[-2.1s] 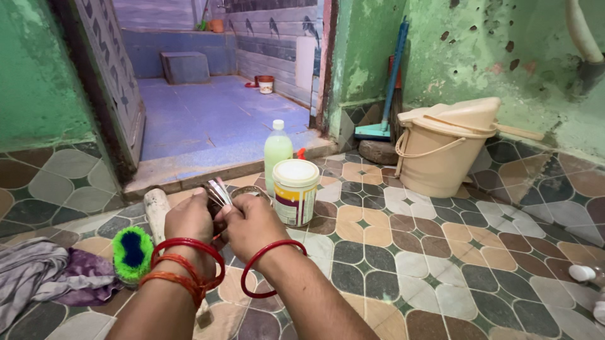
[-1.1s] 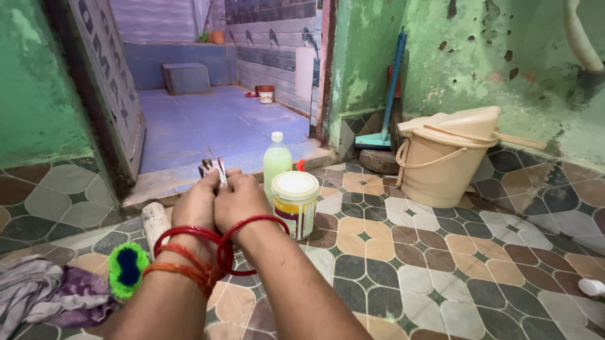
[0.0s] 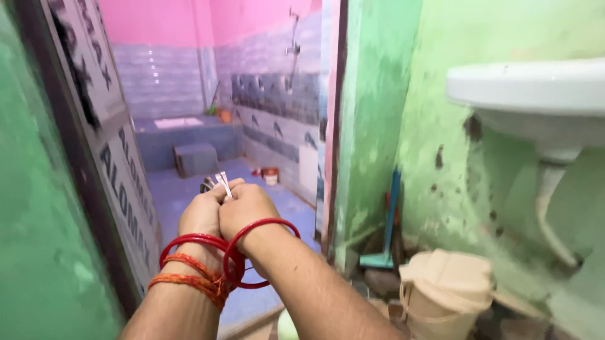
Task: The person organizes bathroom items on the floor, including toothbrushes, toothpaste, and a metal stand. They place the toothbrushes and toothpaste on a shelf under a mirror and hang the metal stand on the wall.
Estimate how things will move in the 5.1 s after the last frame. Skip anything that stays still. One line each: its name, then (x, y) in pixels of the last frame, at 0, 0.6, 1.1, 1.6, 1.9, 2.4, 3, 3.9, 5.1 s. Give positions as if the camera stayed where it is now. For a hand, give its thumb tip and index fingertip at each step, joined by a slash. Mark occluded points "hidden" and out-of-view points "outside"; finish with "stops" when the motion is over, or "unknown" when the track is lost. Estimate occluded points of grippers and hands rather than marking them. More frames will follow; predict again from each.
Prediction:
bunch of metal tongue cleaners: (218, 185) outside outside outside outside outside outside outside (535, 8)
left hand: (224, 184)/(239, 182) outside outside outside outside outside outside outside outside/(562, 14)
right hand: (229, 207)/(222, 210) (234, 6)/(223, 11) outside outside outside outside outside outside (550, 22)/(536, 30)

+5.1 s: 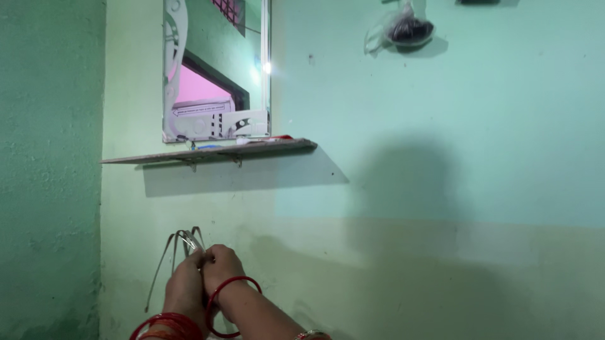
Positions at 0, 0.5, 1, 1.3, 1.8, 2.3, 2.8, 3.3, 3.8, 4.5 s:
bunch of metal tongue cleaners: (187, 249) (214, 260) (229, 272) (220, 268) (213, 253) (222, 250) (226, 277) (226, 297) (225, 301) hidden
left hand: (196, 251)/(211, 255) (221, 287)/(234, 290) (239, 299)/(248, 303) (231, 294)/(241, 300) (216, 263)/(226, 264) (223, 261)/(233, 265) (226, 288)/(237, 293) (219, 308)/(230, 313) (220, 306)/(228, 310) (197, 304)/(203, 296)
right hand: (207, 258)/(202, 261) (228, 262)/(222, 275) (240, 275)/(236, 282) (232, 274)/(228, 281) (223, 258)/(219, 265) (229, 256)/(225, 262) (230, 286)/(228, 293) (227, 308)/(225, 317) (231, 314)/(233, 313) (206, 308)/(206, 305)

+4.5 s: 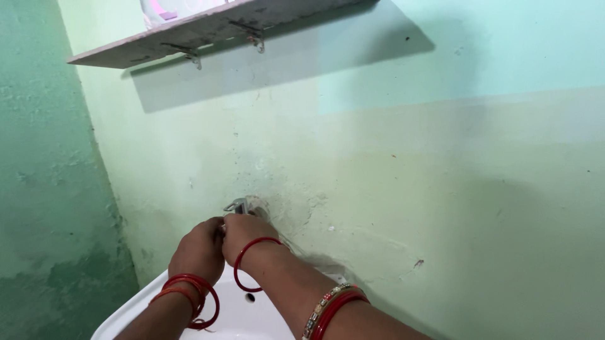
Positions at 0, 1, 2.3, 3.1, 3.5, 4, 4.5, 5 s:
left hand: (218, 233)/(224, 224) (162, 248)/(174, 219) outside unknown
right hand: (230, 237)/(229, 233) (181, 248)/(180, 235) outside unknown

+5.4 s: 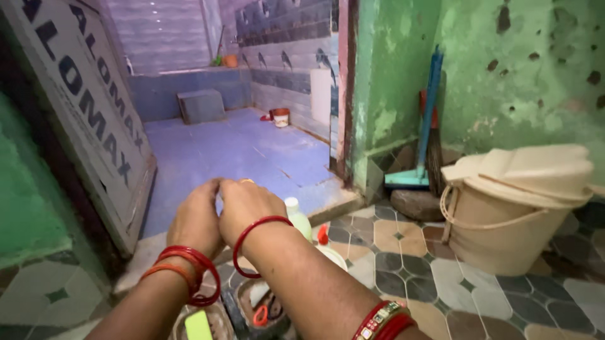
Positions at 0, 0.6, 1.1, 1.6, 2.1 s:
left hand: (226, 207)/(224, 178) (266, 248)/(269, 219) (294, 241)/(296, 212) (307, 212)/(309, 200) (315, 205)/(317, 198)
right hand: (234, 207)/(228, 191) (279, 246)/(281, 233) (306, 238)/(303, 224) (312, 200)/(315, 198) (323, 205)/(325, 194)

